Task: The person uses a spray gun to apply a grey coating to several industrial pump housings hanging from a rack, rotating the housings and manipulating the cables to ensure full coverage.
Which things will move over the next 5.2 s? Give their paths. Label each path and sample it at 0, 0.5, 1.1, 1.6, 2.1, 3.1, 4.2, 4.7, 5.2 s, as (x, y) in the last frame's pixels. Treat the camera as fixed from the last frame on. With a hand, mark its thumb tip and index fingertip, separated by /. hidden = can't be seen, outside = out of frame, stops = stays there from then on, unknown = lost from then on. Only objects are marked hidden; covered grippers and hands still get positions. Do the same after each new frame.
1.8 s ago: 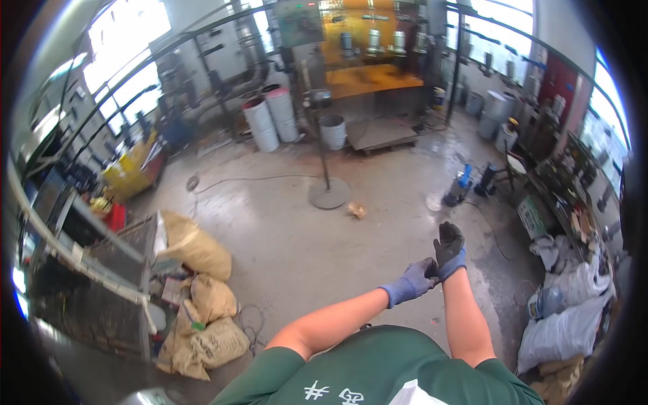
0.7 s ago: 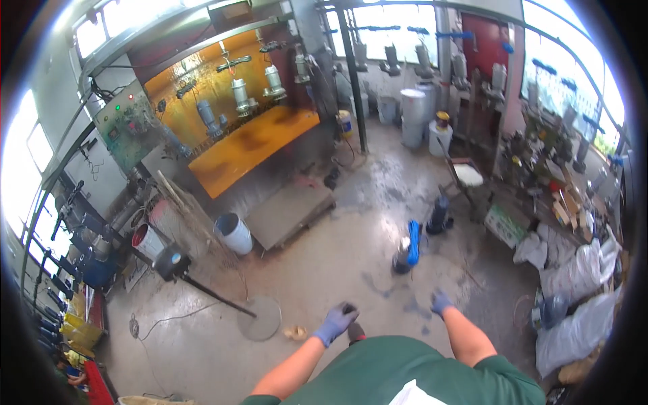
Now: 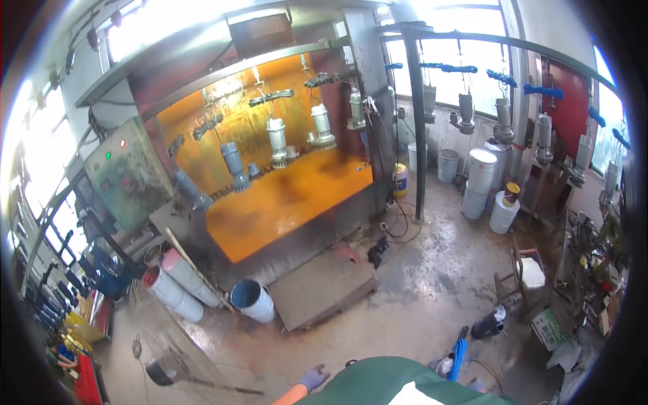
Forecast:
metal spray gun: (370, 104) (370, 104) (370, 104) (370, 104) (364, 111) (324, 129) (306, 152) (320, 150) (318, 151)
left hand: (330, 373)/(323, 366) (304, 343)/(300, 347) (261, 292)/(262, 296) (285, 268)/(286, 272) (279, 263)/(279, 270) (288, 247)/(284, 252) (263, 243)/(264, 243) (294, 166)/(295, 154) (274, 140)/(272, 132)
right hand: (467, 383)/(471, 381) (439, 256)/(444, 256) (402, 238)/(406, 246) (407, 128)/(410, 124) (386, 130)/(386, 132) (355, 158)/(356, 158) (330, 187)/(334, 189) (328, 181)/(332, 182) (319, 168)/(322, 168)

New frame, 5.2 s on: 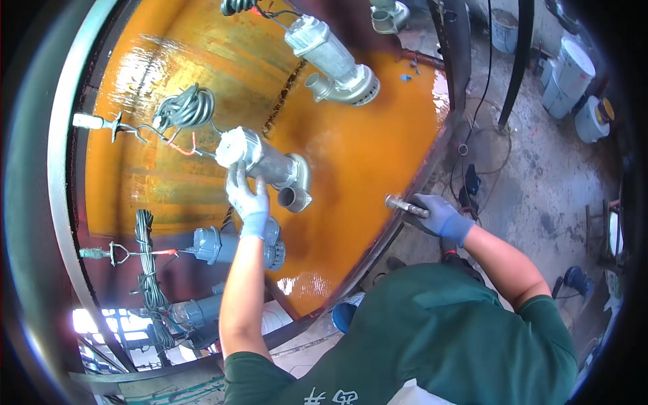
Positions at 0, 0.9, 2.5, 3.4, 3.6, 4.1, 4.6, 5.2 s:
metal spray gun: (406, 207) (385, 188) (386, 197) (381, 195) (381, 190) (393, 163) (402, 185) (402, 201)
silver pump housing: (265, 165) (271, 150) (269, 161) (259, 160) (255, 164) (261, 160) (253, 165) (236, 168)
coiled black cable bundle: (185, 108) (158, 144) (158, 129) (142, 129) (136, 163) (141, 164) (119, 175) (123, 152)
left hand: (260, 177)/(242, 163) (226, 130)/(231, 136) (221, 149)/(222, 153) (209, 141)/(216, 136) (198, 152)/(207, 149) (214, 147)/(214, 149) (218, 148)/(215, 145) (243, 153)/(241, 132)
right hand: (407, 213)/(409, 202) (384, 194)/(393, 191) (389, 202)/(399, 196) (380, 202)/(387, 199) (381, 196)/(388, 194) (389, 176)/(394, 178) (398, 196)/(400, 196) (398, 206)/(396, 211)

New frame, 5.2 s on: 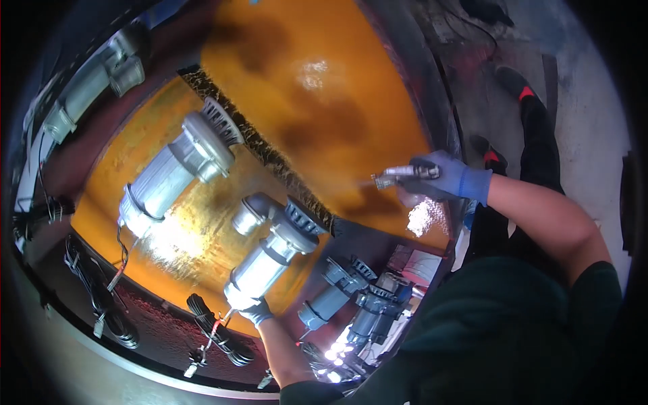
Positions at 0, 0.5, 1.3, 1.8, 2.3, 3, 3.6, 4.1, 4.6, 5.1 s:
metal spray gun: (405, 175) (422, 213) (404, 212) (371, 215) (394, 234) (397, 250) (399, 258) (395, 242) (392, 272) (385, 265)
coiled black cable bundle: (219, 331) (214, 327) (214, 332) (212, 328) (194, 329) (209, 352) (220, 349) (220, 352) (226, 349) (222, 336)
left hand: (253, 279)/(234, 274) (255, 282)/(239, 278) (253, 279)/(233, 274) (254, 284)/(238, 272) (240, 304)/(236, 295) (237, 295)/(232, 284) (224, 312)/(230, 297) (229, 309)/(231, 297) (240, 301)/(238, 289) (254, 281)/(240, 278)
right hand: (404, 194)/(412, 187) (427, 222)/(427, 212) (410, 225)/(410, 206) (380, 233)/(382, 215) (402, 238)/(401, 222) (408, 258)/(402, 232) (407, 254)/(405, 236) (405, 255)/(404, 237) (411, 268)/(397, 251) (401, 266)/(398, 245)

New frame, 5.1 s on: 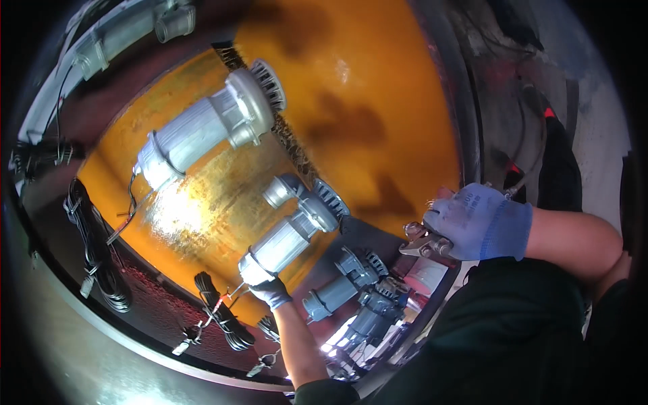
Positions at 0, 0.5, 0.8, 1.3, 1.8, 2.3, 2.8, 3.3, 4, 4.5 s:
metal spray gun: (424, 241) (382, 238) (368, 238) (342, 285) (331, 307) (372, 310) (303, 308) (315, 303) (293, 289) (275, 285)
silver pump housing: (289, 237) (294, 225) (293, 222) (282, 238) (281, 238) (279, 229) (278, 242) (276, 242) (267, 248) (265, 253)
coiled black cable bundle: (223, 312) (215, 296) (215, 289) (214, 280) (213, 272) (195, 260) (192, 270) (197, 257) (226, 296) (228, 292)
left hand: (266, 258)/(253, 252) (248, 270)/(247, 255) (249, 263)/(247, 252) (246, 257)/(249, 251) (246, 253)/(244, 247) (240, 246)/(234, 237) (251, 256)/(250, 255) (258, 256)/(244, 252) stops
right hand: (440, 243)/(438, 222) (392, 259)/(404, 241) (376, 264)/(388, 244) (354, 298)/(355, 282) (344, 318)/(341, 309) (372, 320)/(372, 308) (327, 328)/(322, 312) (322, 312)/(309, 299) (308, 301)/(302, 288) (286, 298)/(280, 281)

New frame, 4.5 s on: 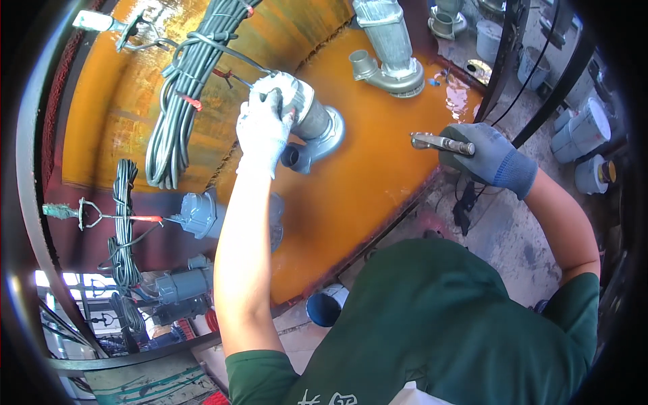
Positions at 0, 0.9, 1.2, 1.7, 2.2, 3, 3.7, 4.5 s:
metal spray gun: (441, 144) (402, 158) (403, 171) (405, 164) (426, 119) (409, 131) (335, 63) (394, 68)
silver pump housing: (301, 115) (289, 125) (294, 122) (303, 119) (308, 119) (309, 126) (293, 120) (297, 130)
coiled black cable bundle: (192, 86) (195, 93) (189, 90) (198, 72) (183, 88) (166, 98) (175, 70) (215, 24)
left hand: (290, 111)/(275, 93) (275, 127)/(264, 110) (272, 130)/(261, 115) (257, 120)/(253, 113) (229, 145)/(219, 129) (152, 123)/(142, 121) (160, 131)/(145, 116) (165, 72)/(162, 68)
right hand: (443, 156)/(450, 147) (402, 173)/(415, 163) (409, 181)/(420, 169) (412, 174)/(422, 160) (425, 137)/(435, 131) (419, 134)/(424, 122) (339, 70)/(334, 66) (408, 92)/(408, 85)

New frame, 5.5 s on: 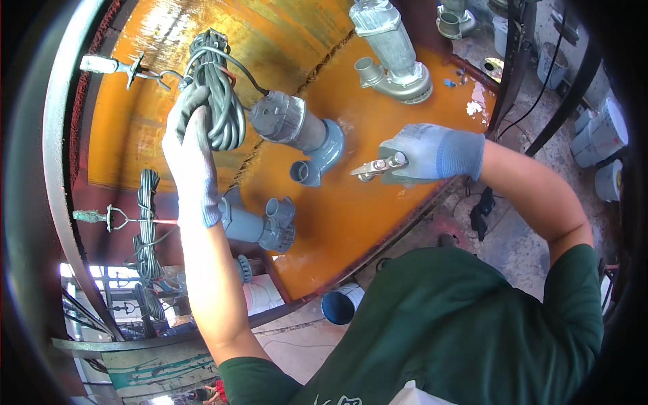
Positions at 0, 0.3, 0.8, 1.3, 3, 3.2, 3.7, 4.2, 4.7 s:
metal spray gun: (378, 167) (382, 190) (447, 167) (439, 179) (432, 182) (445, 172) (457, 194) (455, 189) (459, 183)
silver pump housing: (299, 132) (305, 137) (315, 135) (315, 129) (309, 131) (309, 133) (304, 138) (311, 134) (311, 132)
coiled black cable bundle: (214, 91) (210, 99) (210, 93) (211, 93) (187, 102) (183, 101) (178, 105) (186, 102) (188, 99)
left hand: (199, 110)/(202, 90) (188, 132)/(196, 108) (182, 124)/(193, 102) (190, 126)/(194, 106) (155, 159)/(170, 153) (153, 158)/(166, 159) (163, 155)/(146, 145) (173, 145)/(155, 137) (179, 142)/(155, 135)
right hand: (388, 181)/(393, 167) (390, 198)/(397, 185) (442, 182)/(440, 175) (440, 189)/(440, 180) (430, 192)/(435, 192) (441, 184)/(442, 184) (462, 200)/(465, 193) (460, 206)/(461, 187) (458, 203)/(461, 188)

